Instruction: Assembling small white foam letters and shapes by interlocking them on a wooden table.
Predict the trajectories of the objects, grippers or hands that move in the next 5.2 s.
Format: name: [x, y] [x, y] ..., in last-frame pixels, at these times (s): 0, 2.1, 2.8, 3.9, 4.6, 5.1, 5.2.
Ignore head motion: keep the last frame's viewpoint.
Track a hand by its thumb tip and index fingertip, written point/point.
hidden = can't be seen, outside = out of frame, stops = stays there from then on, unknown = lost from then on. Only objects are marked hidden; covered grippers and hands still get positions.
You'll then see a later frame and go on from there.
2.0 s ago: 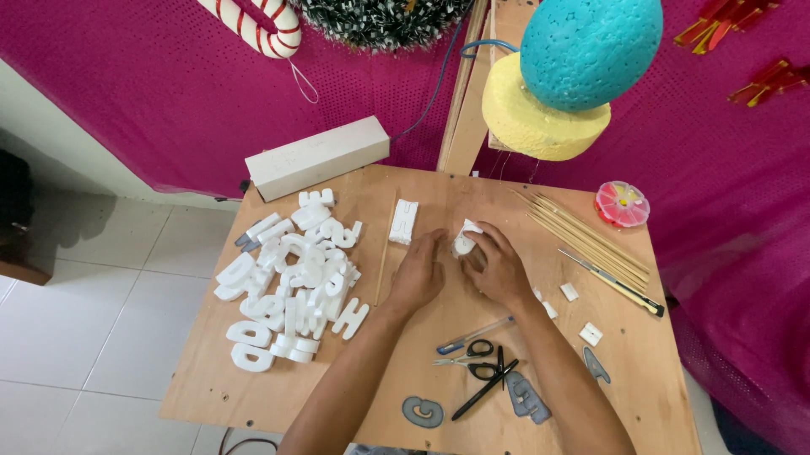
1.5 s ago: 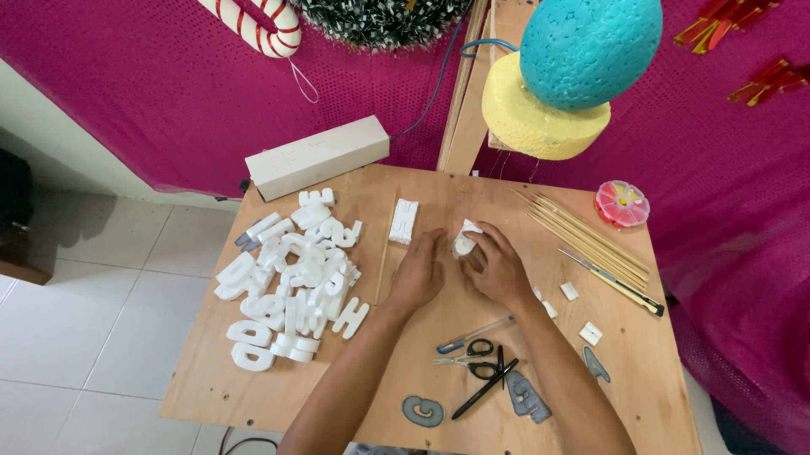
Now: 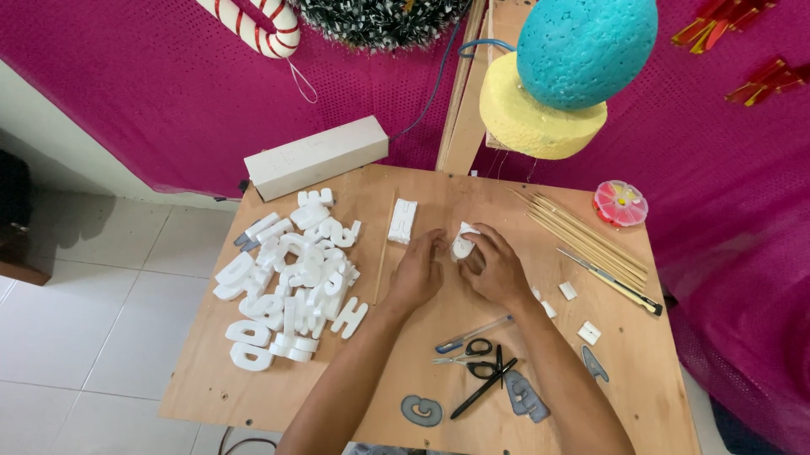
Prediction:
left hand: [432, 265]/[441, 234] outside [430, 262]/[430, 233] [437, 267]/[440, 241] stops

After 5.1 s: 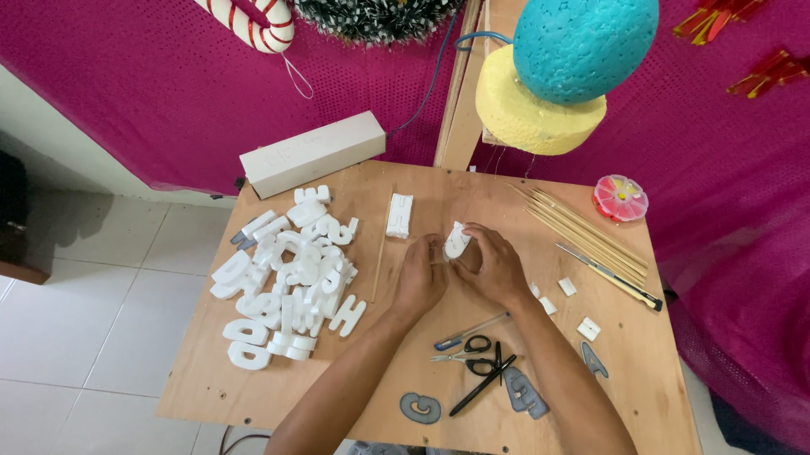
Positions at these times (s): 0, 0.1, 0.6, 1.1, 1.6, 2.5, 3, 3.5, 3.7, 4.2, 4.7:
left hand: [436, 264]/[439, 237] [436, 264]/[438, 238] [438, 265]/[440, 238] [437, 266]/[439, 239] [437, 265]/[440, 241] [437, 266]/[441, 242] [450, 267]/[442, 245] [454, 266]/[441, 245] stops

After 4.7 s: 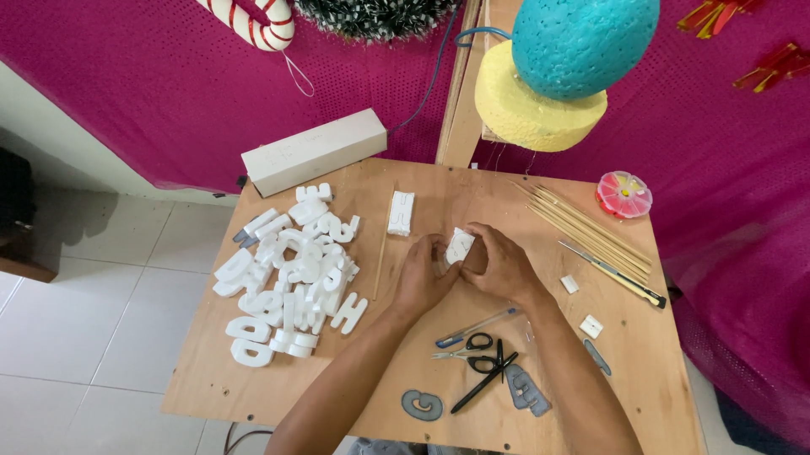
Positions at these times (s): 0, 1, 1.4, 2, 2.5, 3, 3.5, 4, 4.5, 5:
right hand: [461, 274]/[466, 225] [475, 254]/[471, 234] [474, 255]/[470, 235] [473, 255]/[470, 236] stops

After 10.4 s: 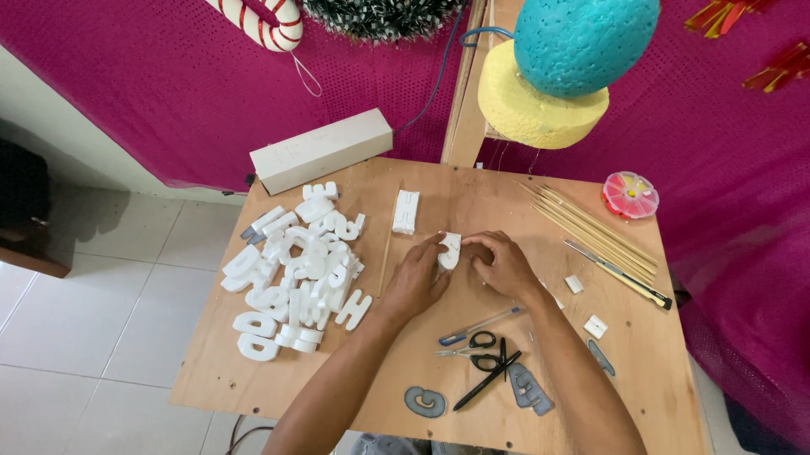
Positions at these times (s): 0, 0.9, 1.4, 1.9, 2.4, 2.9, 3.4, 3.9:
right hand: [474, 261]/[463, 244] [474, 261]/[462, 243] [476, 262]/[464, 235] [479, 263]/[462, 229] stops

